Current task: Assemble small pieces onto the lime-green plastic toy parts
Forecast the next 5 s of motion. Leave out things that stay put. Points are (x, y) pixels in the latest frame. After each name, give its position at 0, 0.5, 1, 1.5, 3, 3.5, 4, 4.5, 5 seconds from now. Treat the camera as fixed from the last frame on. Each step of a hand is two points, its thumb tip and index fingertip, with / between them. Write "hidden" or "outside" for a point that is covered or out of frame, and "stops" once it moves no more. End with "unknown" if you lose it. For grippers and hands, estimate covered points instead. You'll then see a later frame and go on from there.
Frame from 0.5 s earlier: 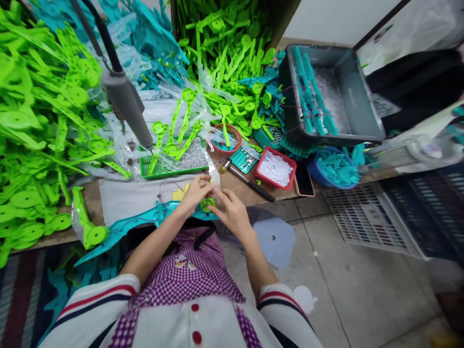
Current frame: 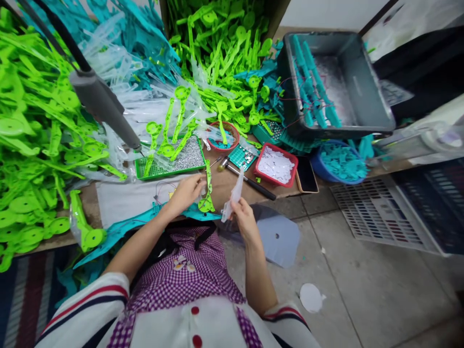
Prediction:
translucent white plastic insert: (234, 195) (228, 182) (222, 181) (220, 181) (215, 189) (215, 190) stops
left hand: (206, 184)/(209, 180) (208, 182)/(212, 175) (209, 184)/(212, 176) (207, 183)/(211, 175) (210, 185)/(209, 169) (212, 185)/(212, 168) (214, 191)/(212, 169) stops
right hand: (228, 198)/(226, 197) (223, 187)/(222, 186) (217, 187)/(218, 187) (213, 191)/(217, 188) (212, 180)/(213, 173) (210, 182)/(212, 171) (212, 181)/(210, 171) (209, 168)/(205, 167) (212, 167)/(209, 164)

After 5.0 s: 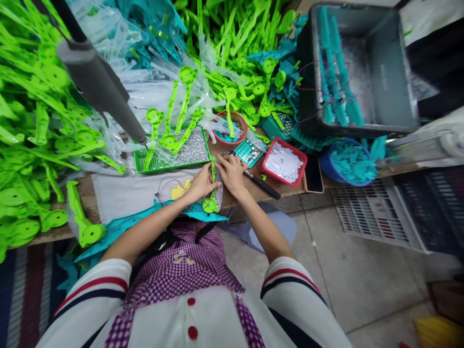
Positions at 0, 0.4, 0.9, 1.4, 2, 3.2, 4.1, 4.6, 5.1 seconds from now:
lime-green toy arm cover half: (153, 134) (153, 134) (153, 134) (153, 134) (154, 124) (186, 195) (221, 193) (217, 189) (215, 191)
left hand: (219, 183)/(214, 162) (219, 181)/(217, 170) (217, 180)/(214, 166) (219, 180)/(213, 163) (158, 147)/(161, 131) (177, 172)/(183, 174) (220, 219)/(223, 202) (215, 211)/(218, 208) (213, 211)/(215, 207)
right hand: (217, 161)/(213, 156) (217, 163)/(213, 160) (217, 160)/(213, 156) (220, 148)/(217, 148) (216, 176)/(211, 172) (222, 182)/(212, 171) (220, 160)/(220, 154) (217, 159)/(215, 154) (214, 161)/(208, 156)

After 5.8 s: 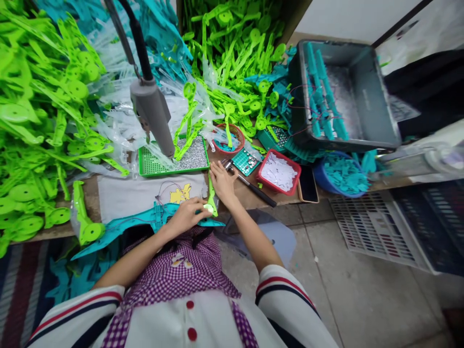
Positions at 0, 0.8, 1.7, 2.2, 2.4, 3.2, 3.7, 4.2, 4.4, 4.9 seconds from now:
left hand: (209, 212)/(207, 212) (209, 206)/(204, 206) (211, 201)/(206, 196) (208, 197)/(202, 198) (207, 196)/(202, 199) (210, 199)/(204, 198) (209, 200)/(208, 193) (210, 202)/(214, 185) stops
right hand: (212, 170)/(206, 165) (212, 170)/(205, 166) (212, 165)/(205, 161) (212, 164)/(204, 160) (212, 164)/(205, 159) (213, 164)/(206, 159) (212, 165)/(206, 161) (213, 167)/(207, 161) (216, 167)/(212, 159) (224, 171)/(218, 166)

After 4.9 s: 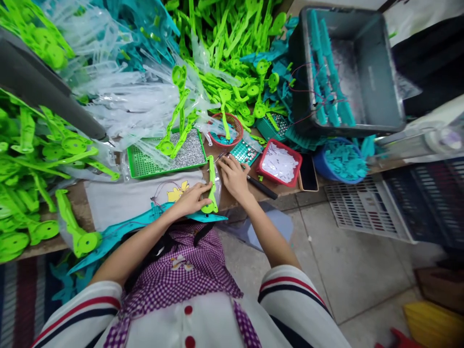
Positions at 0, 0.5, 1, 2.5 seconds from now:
left hand: (210, 201)/(214, 184) (209, 200)/(210, 185) (208, 200)/(206, 201) (206, 199)/(204, 201)
right hand: (222, 167)/(215, 161) (217, 163)/(212, 159) (212, 187)/(206, 178) (206, 208)/(217, 214)

